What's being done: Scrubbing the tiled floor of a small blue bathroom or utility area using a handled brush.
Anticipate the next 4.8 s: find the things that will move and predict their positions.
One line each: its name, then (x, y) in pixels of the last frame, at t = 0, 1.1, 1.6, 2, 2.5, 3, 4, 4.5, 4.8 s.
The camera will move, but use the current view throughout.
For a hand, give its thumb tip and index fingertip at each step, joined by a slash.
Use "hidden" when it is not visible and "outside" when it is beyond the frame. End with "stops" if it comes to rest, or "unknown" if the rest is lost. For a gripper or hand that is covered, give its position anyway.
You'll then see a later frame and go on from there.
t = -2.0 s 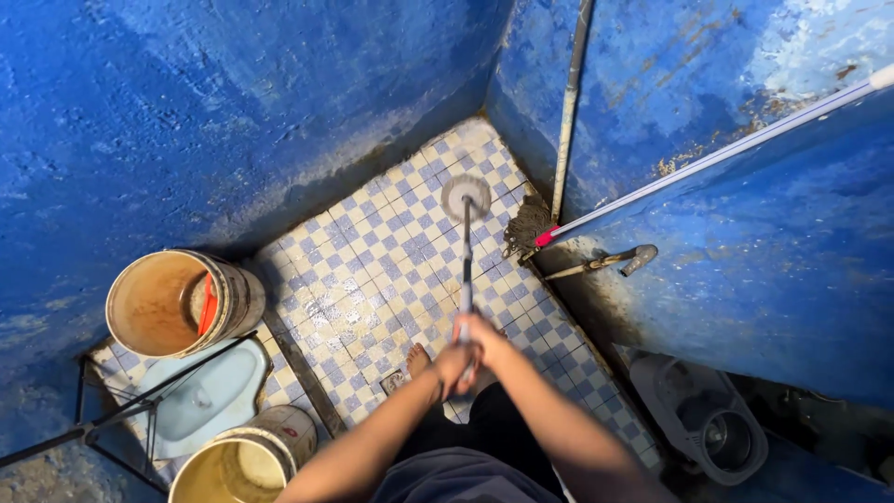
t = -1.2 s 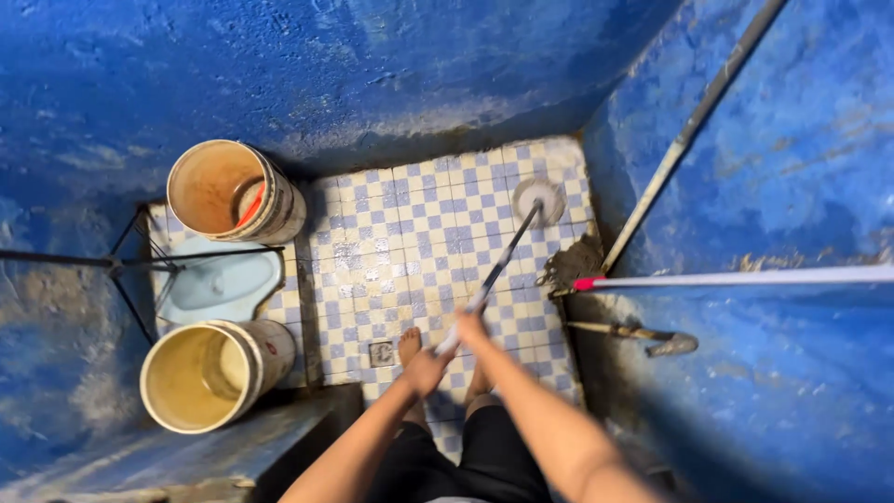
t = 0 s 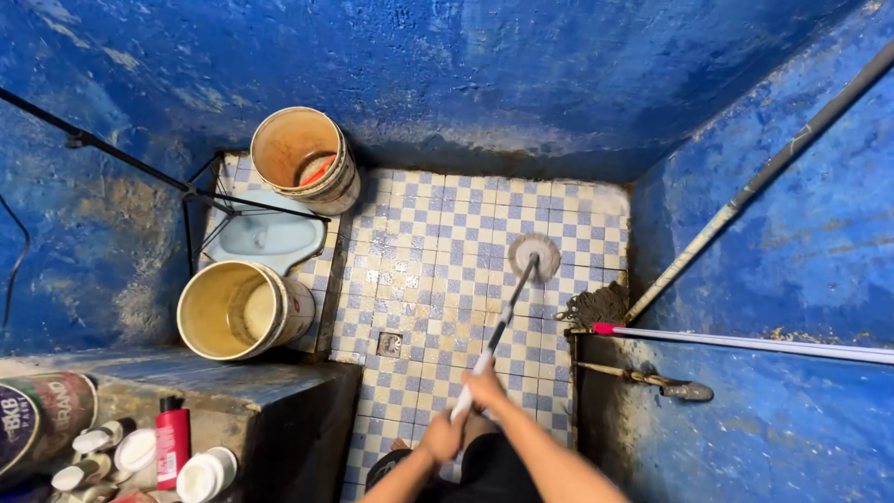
round-headed mop with grey-white handle: (506, 314) (485, 298) (413, 404) (428, 358) (404, 384) (417, 328) (371, 207) (401, 198) (436, 207)
left hand: (464, 409)/(456, 411) (470, 354)/(466, 363) outside/(367, 483) (420, 433)/(421, 444) (388, 473)/(396, 495) (416, 411)/(422, 435) (376, 266)/(375, 285) (398, 255)/(385, 274) (405, 242)/(395, 259)
right hand: (463, 373)/(494, 355) (461, 333)/(465, 331) (383, 460)/(398, 446) (411, 403)/(417, 401) (384, 435)/(397, 427) (407, 378)/(414, 372) (369, 240)/(372, 240) (407, 232)/(408, 239) (425, 227)/(424, 230)

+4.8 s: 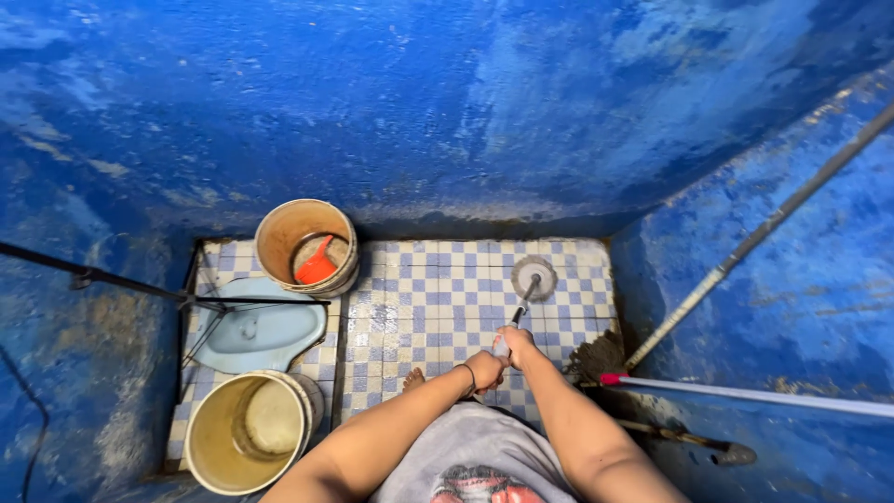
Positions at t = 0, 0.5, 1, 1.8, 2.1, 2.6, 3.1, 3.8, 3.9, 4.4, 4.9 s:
round-headed mop with grey-white handle: (520, 313) (415, 289) (419, 295) (537, 323) (558, 355) (576, 399) outside (563, 476) (571, 502) (609, 453) outside
left hand: (509, 359)/(501, 378) (412, 330)/(412, 351) (450, 349)/(444, 375) (575, 368)/(578, 380) (586, 427)/(582, 446) (582, 464)/(585, 478) outside outside outside outside outside
right hand: (498, 327)/(497, 329) (401, 310)/(399, 311) (422, 319)/(421, 323) (520, 333)/(520, 335) (544, 378)/(539, 379) (554, 418)/(552, 422) outside outside outside (593, 494)/(595, 482) outside

